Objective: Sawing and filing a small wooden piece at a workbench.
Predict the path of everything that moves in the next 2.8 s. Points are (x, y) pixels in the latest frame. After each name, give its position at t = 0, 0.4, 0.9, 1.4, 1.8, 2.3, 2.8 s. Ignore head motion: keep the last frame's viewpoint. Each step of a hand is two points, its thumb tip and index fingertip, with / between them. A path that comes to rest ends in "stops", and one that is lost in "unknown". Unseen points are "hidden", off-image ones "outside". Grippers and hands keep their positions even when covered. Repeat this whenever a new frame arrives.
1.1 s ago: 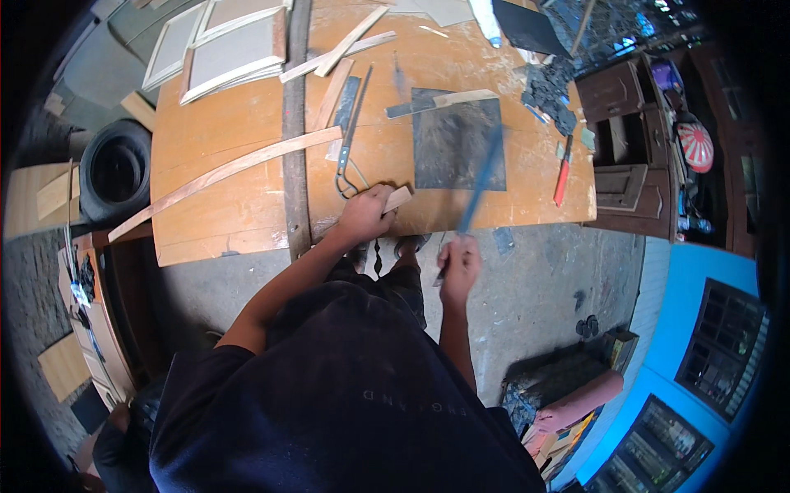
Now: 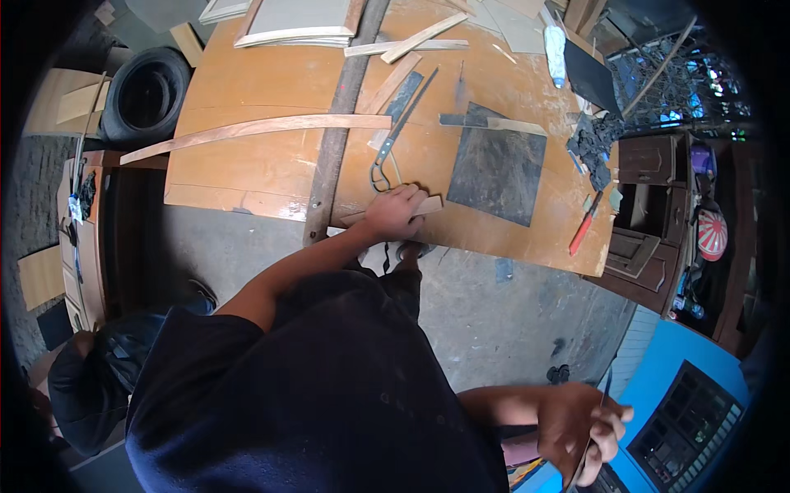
flat metal file: (584, 456) (585, 461) (628, 425) (600, 439) (530, 264) (447, 223) (441, 225)
right hand: (560, 489)/(587, 455) (574, 478)/(600, 440) (625, 438)/(635, 394) (595, 446)/(607, 411) (500, 288)/(486, 293) (435, 250)/(425, 262) (429, 253)/(421, 264)

